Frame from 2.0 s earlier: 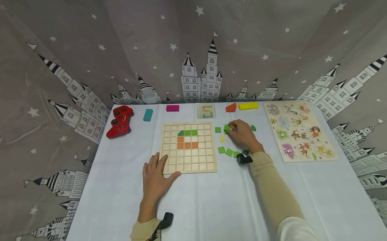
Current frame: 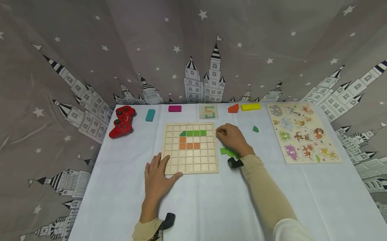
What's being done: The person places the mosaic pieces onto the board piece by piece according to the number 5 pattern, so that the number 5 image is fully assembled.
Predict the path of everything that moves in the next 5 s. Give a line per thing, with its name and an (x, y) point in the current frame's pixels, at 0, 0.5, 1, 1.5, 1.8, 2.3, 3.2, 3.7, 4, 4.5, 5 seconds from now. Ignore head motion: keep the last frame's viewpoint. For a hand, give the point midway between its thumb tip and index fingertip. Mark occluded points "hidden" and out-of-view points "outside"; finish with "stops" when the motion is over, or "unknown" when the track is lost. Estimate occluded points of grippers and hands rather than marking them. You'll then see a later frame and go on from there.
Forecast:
yellow quarter-circle tile: (224, 140) (224, 140) (225, 140) (225, 138) (223, 139) (206, 145) stops
green square tile: (231, 153) (231, 153) (231, 153) (231, 153) (231, 153) (231, 153) (231, 153) (231, 153) (231, 153) (231, 153) (216, 152)
right hand: (208, 132) (218, 138) (218, 138) (218, 139) (215, 140) (199, 146) (197, 147) (215, 151) (227, 155) (225, 153) (209, 153)

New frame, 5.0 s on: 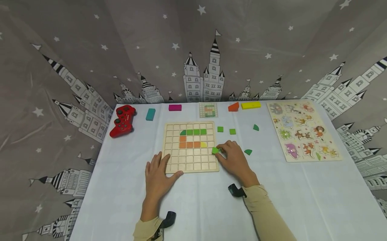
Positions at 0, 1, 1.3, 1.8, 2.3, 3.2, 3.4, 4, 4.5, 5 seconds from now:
green square tile: (215, 151) (204, 151) stops
green square tile: hidden hidden hidden hidden (223, 149) (211, 155) (205, 158) stops
right hand: (209, 151) (198, 151) (198, 151) (207, 150) (216, 149) (204, 156) (198, 158) stops

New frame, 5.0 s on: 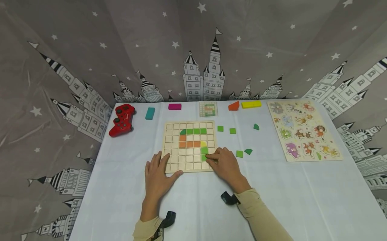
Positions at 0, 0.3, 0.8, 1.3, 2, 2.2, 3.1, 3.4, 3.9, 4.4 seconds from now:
dark green quarter-circle tile: (249, 151) (249, 151) (249, 151) (249, 151) (247, 149) (248, 150) (242, 151) (217, 160) (206, 165) (204, 165)
right hand: (199, 158) (199, 158) (206, 160) (239, 150) (243, 149) (242, 150) (235, 151) (211, 160) (199, 165) (198, 164)

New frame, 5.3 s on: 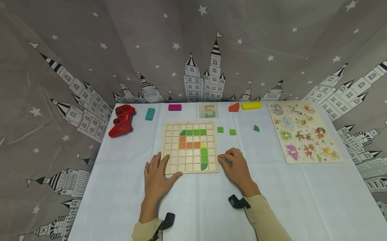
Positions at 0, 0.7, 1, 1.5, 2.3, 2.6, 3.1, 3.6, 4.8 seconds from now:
green square tile: hidden (239, 156) (238, 155) (222, 159) (197, 167) stops
right hand: (211, 158) (232, 156) (230, 156) (215, 159) (189, 166) (190, 166) (191, 166) (209, 154) (226, 135)

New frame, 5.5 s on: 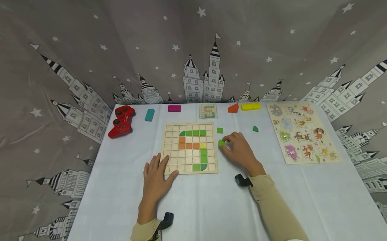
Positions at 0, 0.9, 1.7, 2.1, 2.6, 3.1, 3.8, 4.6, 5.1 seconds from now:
green square tile: (221, 143) (190, 168) stops
dark green quarter-circle tile: (255, 129) (255, 129) (255, 129) (255, 129) (255, 129) (256, 130) (246, 135) (240, 139) (204, 155)
right hand: (214, 145) (183, 168) (182, 168) (183, 168) (208, 152) (247, 130) (241, 136) (233, 139) (197, 155)

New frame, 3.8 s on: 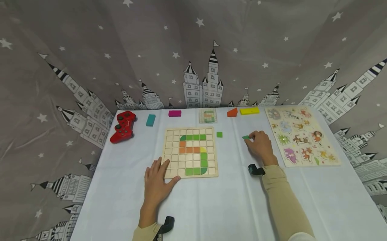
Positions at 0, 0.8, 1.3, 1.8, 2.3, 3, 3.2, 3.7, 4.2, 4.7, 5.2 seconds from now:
dark green quarter-circle tile: (246, 138) (240, 142) (204, 158) (181, 171) stops
green square tile: (220, 135) (220, 135) (220, 135) (220, 135) (220, 135) (220, 135) (220, 135) (220, 135) (220, 135) (219, 136) (195, 152)
right hand: (240, 139) (233, 142) (197, 158) (174, 171) (174, 171) (175, 171) (176, 170) (192, 156) (214, 134) (213, 137) (189, 152)

